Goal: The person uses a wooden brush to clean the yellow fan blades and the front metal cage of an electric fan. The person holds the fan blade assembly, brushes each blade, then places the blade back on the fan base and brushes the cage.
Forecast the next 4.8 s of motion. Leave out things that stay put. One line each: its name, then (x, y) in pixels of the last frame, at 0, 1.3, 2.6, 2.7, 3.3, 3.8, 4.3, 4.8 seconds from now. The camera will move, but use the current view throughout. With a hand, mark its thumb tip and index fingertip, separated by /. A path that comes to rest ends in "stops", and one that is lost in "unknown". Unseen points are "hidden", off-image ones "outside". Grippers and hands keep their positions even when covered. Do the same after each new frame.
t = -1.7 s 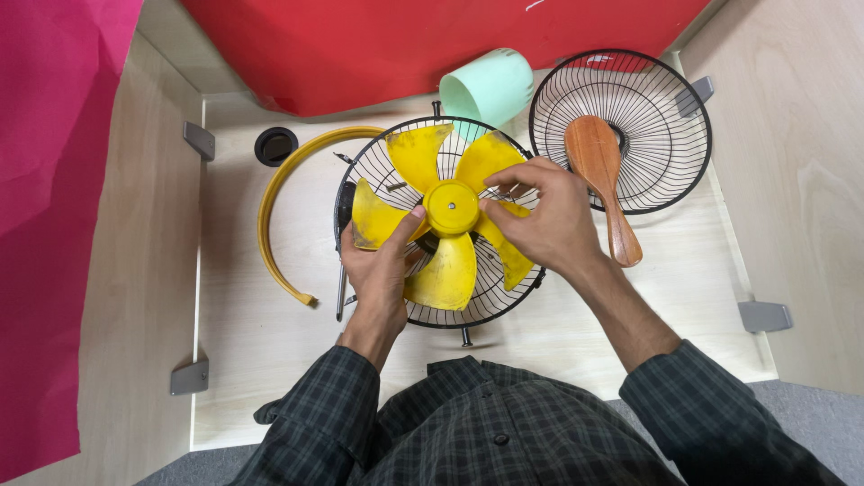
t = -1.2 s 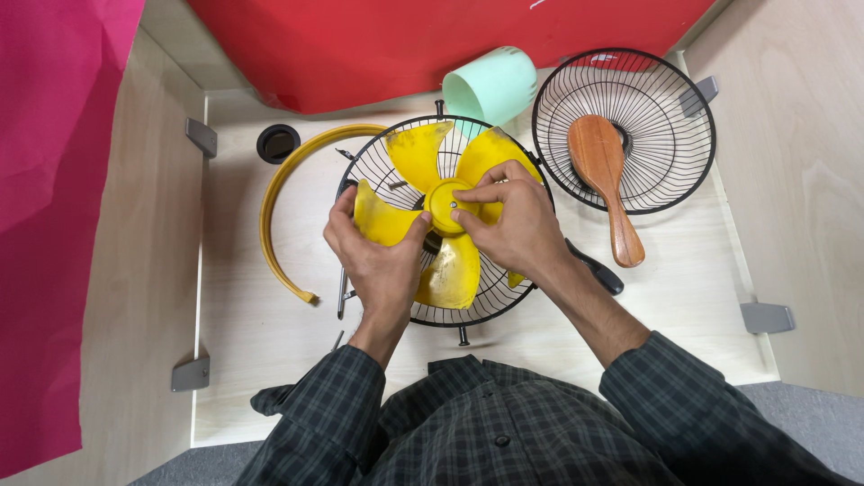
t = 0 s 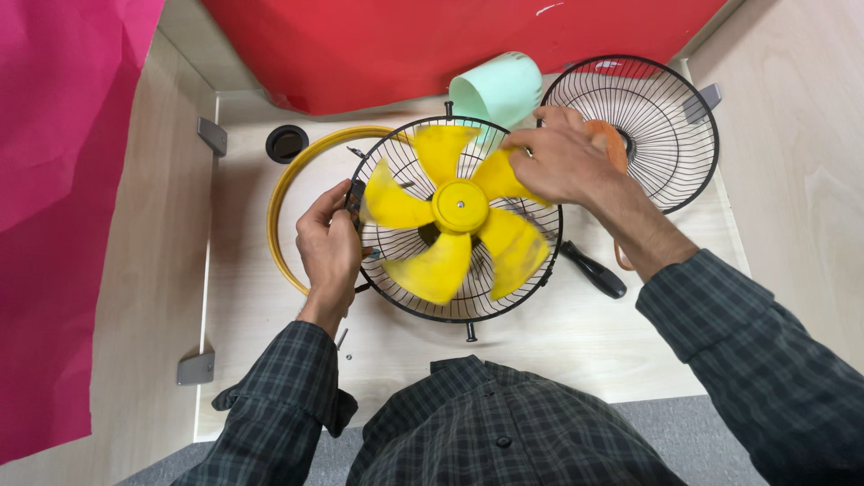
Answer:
left hand: (341, 210)/(348, 183) (339, 203)/(346, 186) (342, 202)/(347, 186) (343, 201)/(346, 185) (350, 199)/(346, 184) (368, 204)/(348, 182) stops
right hand: (517, 162)/(506, 146) (550, 180)/(541, 185) (544, 205)/(529, 217) (553, 194)/(513, 187) (540, 179)/(511, 173) (461, 211)/(462, 203) (483, 179)/(484, 171) (597, 194)/(637, 141)

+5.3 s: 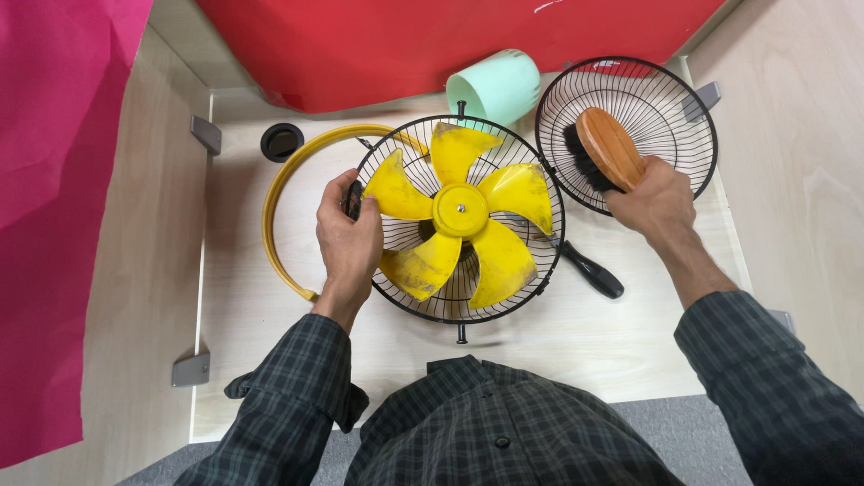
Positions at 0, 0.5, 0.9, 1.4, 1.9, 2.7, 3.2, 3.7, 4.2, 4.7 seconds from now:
yellow five-blade fan propeller: (460, 209) (463, 209) (461, 212) (467, 216) (476, 200) stops
wooden brush with black bristles: (616, 158) (587, 173) (611, 171) (662, 149) (650, 132) (548, 158) (492, 183) (498, 182) (508, 174) (484, 187)
black wire front fan cage: (626, 138) (628, 137) (639, 141) (681, 125) (645, 86) (457, 134) (484, 125) (497, 135) (505, 142) (478, 155)
left hand: (369, 200)/(354, 177) (370, 199)/(354, 179) (370, 200)/(358, 179) (377, 204)/(361, 173) (462, 144)/(425, 123) (451, 223)/(441, 184) (451, 221)/(459, 182) (440, 223)/(469, 178) (448, 222)/(481, 181) (433, 220)/(465, 200)
right hand: (604, 199)/(630, 180) (592, 222)/(610, 193) (619, 221)/(634, 196) (662, 198)/(677, 179) (641, 178)/(653, 149) (528, 228)/(546, 191) (480, 232)/(493, 196) (482, 236)/(489, 199) (493, 219)/(500, 194) (475, 225)/(480, 207)

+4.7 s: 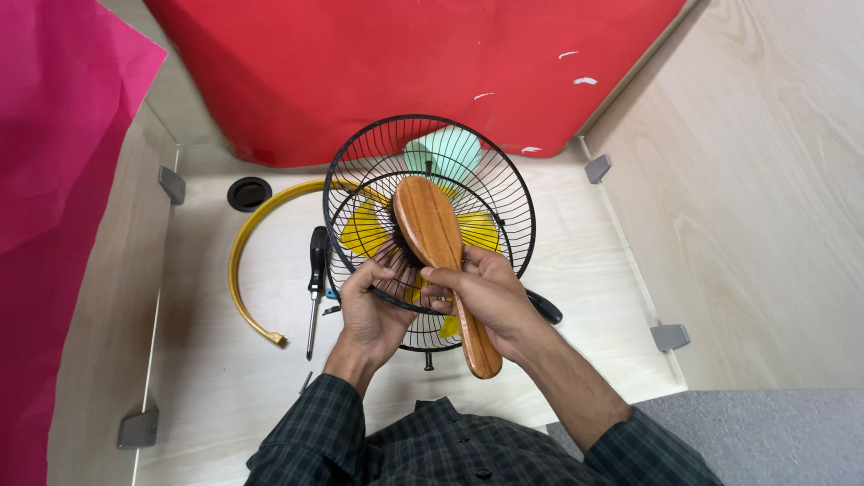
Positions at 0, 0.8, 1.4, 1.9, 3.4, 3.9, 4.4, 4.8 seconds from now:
wooden brush with black bristles: (435, 239) (437, 211) (459, 180) (429, 227) (432, 240) (414, 214) (448, 235) (448, 232)
black wire front fan cage: (429, 213) (426, 213) (472, 204) (450, 180) (420, 165) (448, 169) (412, 157) (401, 156)
left hand: (389, 269)/(416, 251) (391, 275)/(413, 245) (440, 259)/(448, 224) (409, 198)/(437, 203) (323, 171)/(383, 168) (373, 176)/(414, 182) (349, 171)/(385, 167) (350, 184)/(375, 168)
right hand: (426, 271)/(429, 256) (437, 227)/(443, 237) (457, 194)/(479, 176) (432, 240)/(442, 215) (457, 271)/(455, 233) (436, 233)/(439, 209) (467, 251)/(481, 234) (458, 256)/(480, 236)

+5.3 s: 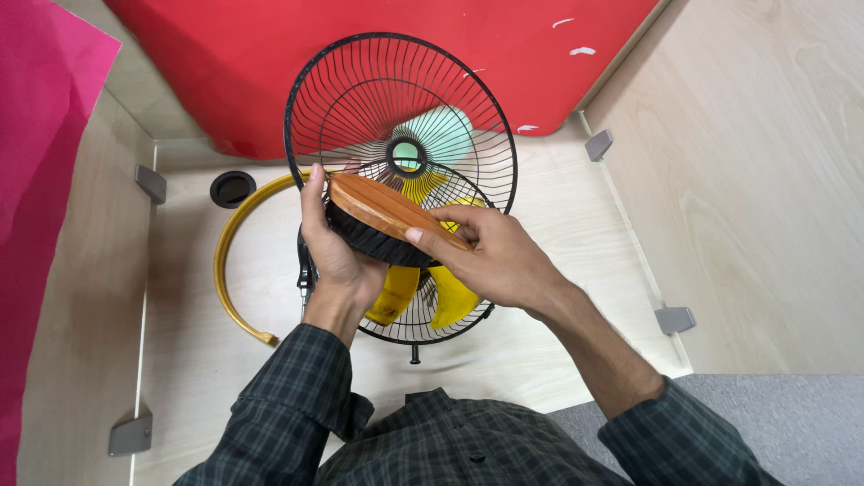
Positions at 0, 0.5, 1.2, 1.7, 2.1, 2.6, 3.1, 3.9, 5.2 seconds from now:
wooden brush with black bristles: (389, 221) (472, 190) (393, 230) (490, 178) (432, 222) (400, 227) (494, 168) (392, 199) (362, 191)
black wire front fan cage: (402, 151) (385, 144) (387, 146) (388, 144) (381, 141) (390, 145) (397, 159) (427, 168) (419, 166)
left hand: (314, 176)/(367, 174) (296, 174)/(350, 157) (290, 177)/(351, 165) (286, 167)/(348, 152) (281, 165)/(343, 154) (288, 171)/(351, 161) (288, 171)/(356, 162) (298, 179)/(391, 173) (297, 178)/(384, 190)
right hand: (410, 234)/(425, 224) (479, 217)/(509, 188) (418, 245)/(438, 245) (501, 215)/(528, 182) (453, 253)/(478, 228) (427, 250)/(446, 232) (500, 205)/(532, 182) (415, 229)/(430, 212) (393, 216)/(384, 195)

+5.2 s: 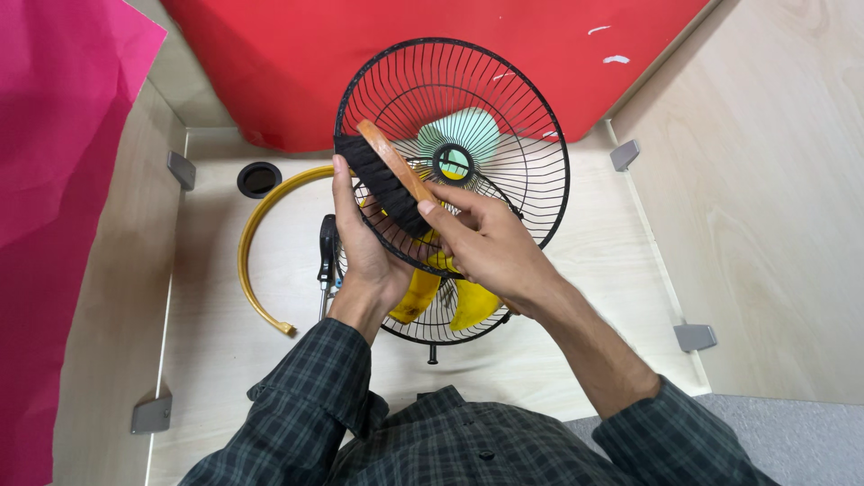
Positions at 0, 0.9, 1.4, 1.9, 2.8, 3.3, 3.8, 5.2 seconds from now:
wooden brush with black bristles: (394, 181) (408, 124) (387, 149) (397, 106) (411, 95) (427, 93) (405, 105) (373, 211)
black wire front fan cage: (452, 159) (447, 161) (445, 157) (459, 170) (453, 169) (456, 169) (457, 173) (410, 140)
left hand: (332, 165)/(415, 182) (327, 157)/(419, 166) (319, 156)/(409, 164) (329, 170)/(415, 168) (319, 172)/(406, 167) (323, 176)/(406, 167) (324, 178)/(408, 173) (278, 155)/(366, 158)
right hand: (424, 208)/(415, 187) (424, 162)/(424, 139) (411, 195)/(420, 144) (419, 165)/(437, 101) (428, 151)/(446, 86) (439, 150)/(462, 88) (431, 167)/(448, 106) (411, 243)/(406, 202)

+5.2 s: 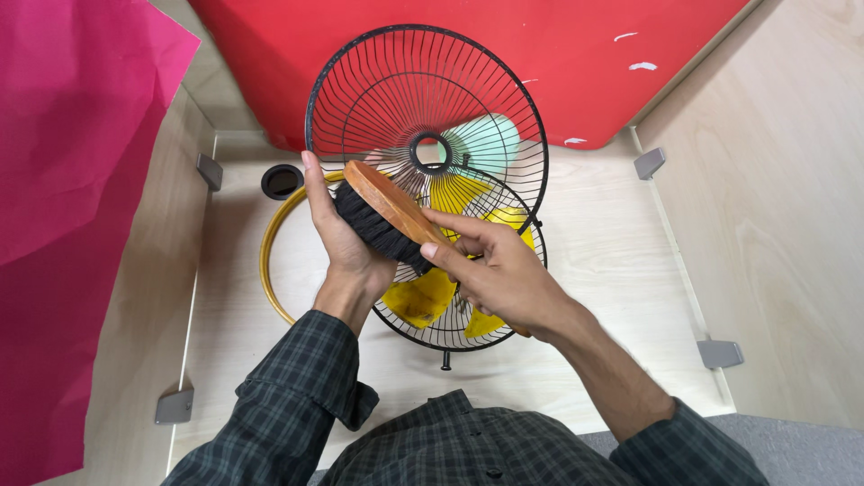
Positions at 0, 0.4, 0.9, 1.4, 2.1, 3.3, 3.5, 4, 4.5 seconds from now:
wooden brush with black bristles: (390, 217) (432, 232) (461, 219) (391, 211) (432, 233) (402, 243) (414, 227) (465, 222) (425, 249)
black wire front fan cage: (428, 149) (407, 140) (395, 137) (415, 145) (391, 134) (408, 133) (409, 133) (393, 126) (405, 124)
left hand: (300, 162)/(385, 166) (284, 158)/(366, 148) (273, 163)/(349, 149) (299, 166)/(376, 173) (277, 164)/(349, 150) (284, 172)/(368, 157) (287, 172)/(365, 157) (276, 164)/(356, 136) (283, 167)/(361, 140)
right hand: (426, 251)/(422, 209) (470, 246)/(462, 228) (485, 242)/(496, 216) (429, 241)/(421, 210) (463, 271)/(477, 231) (416, 294)/(440, 249) (430, 271)/(451, 235) (459, 258)/(477, 215) (425, 257)/(449, 261)

